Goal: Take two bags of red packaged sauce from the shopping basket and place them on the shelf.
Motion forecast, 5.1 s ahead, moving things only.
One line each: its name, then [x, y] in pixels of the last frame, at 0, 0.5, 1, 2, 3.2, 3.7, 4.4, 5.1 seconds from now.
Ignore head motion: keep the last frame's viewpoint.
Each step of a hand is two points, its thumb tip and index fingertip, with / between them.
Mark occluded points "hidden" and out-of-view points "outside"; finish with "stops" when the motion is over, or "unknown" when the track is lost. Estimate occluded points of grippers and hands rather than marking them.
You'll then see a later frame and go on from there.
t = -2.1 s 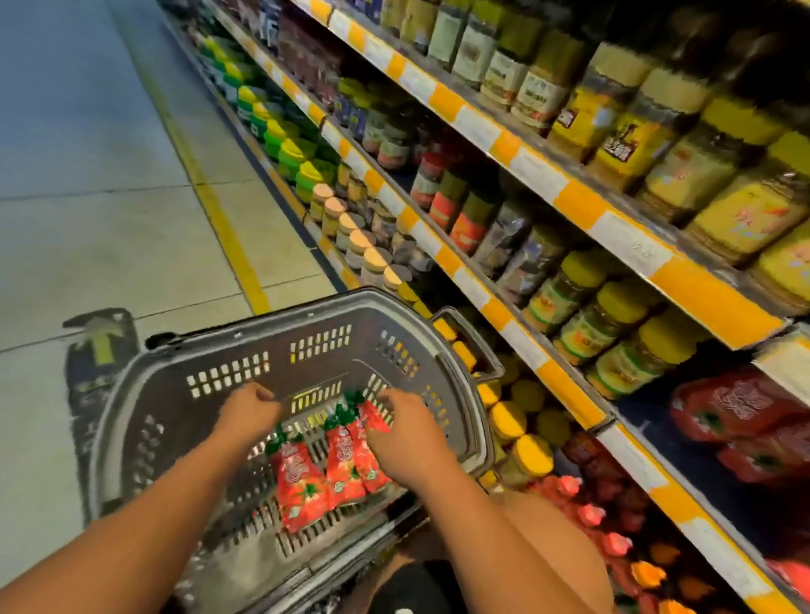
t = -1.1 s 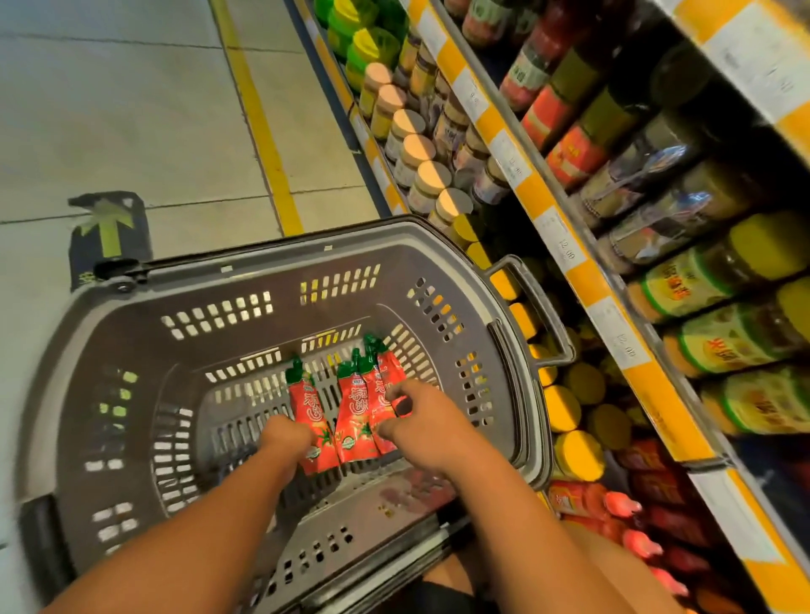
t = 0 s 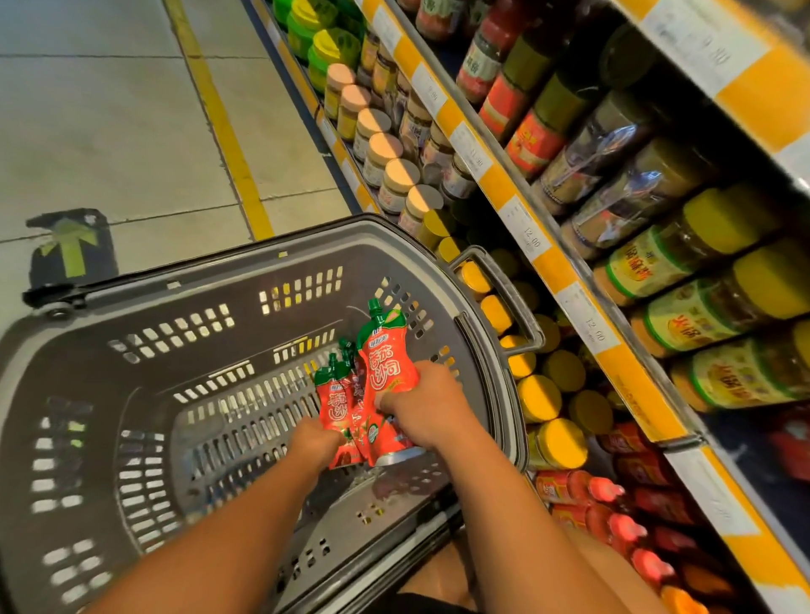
red sauce pouch with green cap: [387, 380] [391, 376] [369, 346] [618, 421] outside outside outside outside
red sauce pouch with green cap: [337, 409] [343, 410] [325, 418] [386, 361] outside outside outside outside
left hand: [342, 446]/[334, 441] [349, 440]/[332, 441] [320, 440]/[322, 450] [340, 400]/[364, 341] outside outside outside [806, 489]/[772, 486]
right hand: [372, 400]/[387, 388] [379, 396]/[393, 383] [358, 373]/[373, 360] [606, 451]/[633, 432] outside outside outside outside

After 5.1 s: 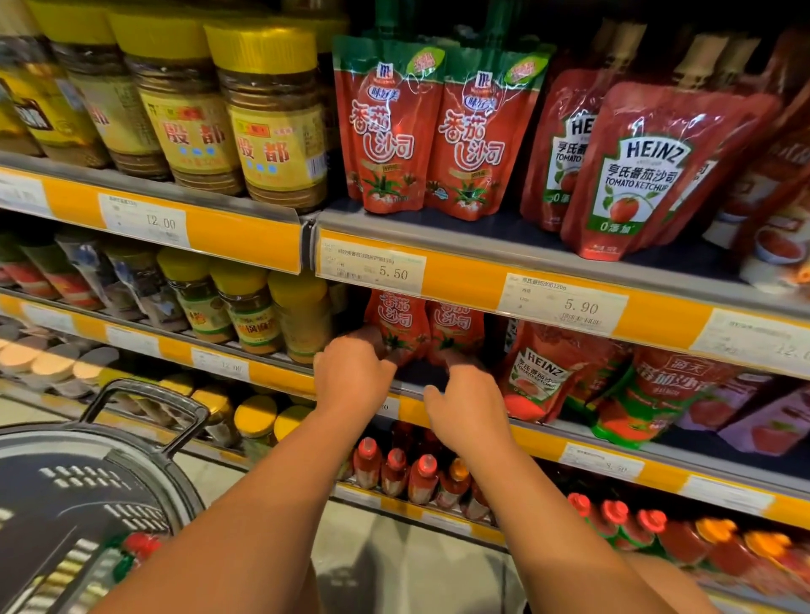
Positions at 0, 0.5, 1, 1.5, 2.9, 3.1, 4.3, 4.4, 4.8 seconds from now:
red sauce pouch with green cap: [131, 585] [131, 585] [131, 585] [131, 585] [117, 547] [120, 548] [57, 534] [34, 526] [3, 456]
red sauce pouch with green cap: [135, 596] [135, 596] [135, 596] [135, 596] [135, 596] [135, 596] outside outside outside
left hand: [392, 354]/[376, 371] [392, 361]/[379, 366] [187, 451]/[194, 408] outside [89, 608]/[120, 560] [73, 601]/[103, 575] outside outside outside
right hand: [430, 380]/[441, 364] [428, 388]/[433, 382] [292, 424]/[295, 384] outside outside/[47, 593] [73, 589]/[70, 584] [13, 581]/[14, 573] outside outside

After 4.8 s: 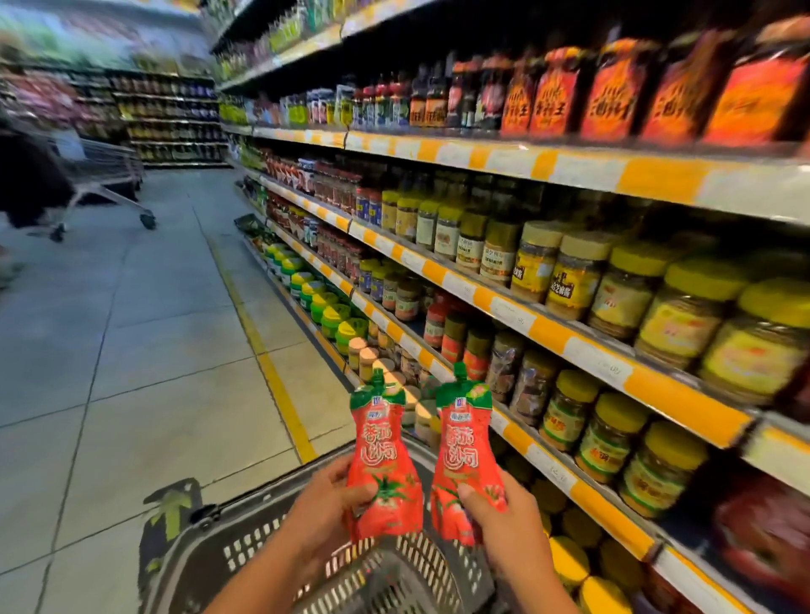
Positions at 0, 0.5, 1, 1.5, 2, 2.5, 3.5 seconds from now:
red sauce pouch with green cap: [464, 458] [794, 524] outside outside outside outside outside
red sauce pouch with green cap: [382, 462] [605, 454] outside [776, 579] [791, 549] [764, 541] [767, 540]
left hand: [380, 503]/[383, 466] [609, 494]/[594, 446] outside [777, 593]/[768, 561] [778, 552]/[774, 519] [754, 562]/[751, 515] [760, 564]/[719, 499]
right hand: [459, 488]/[460, 472] [762, 574]/[772, 543] outside outside outside outside outside

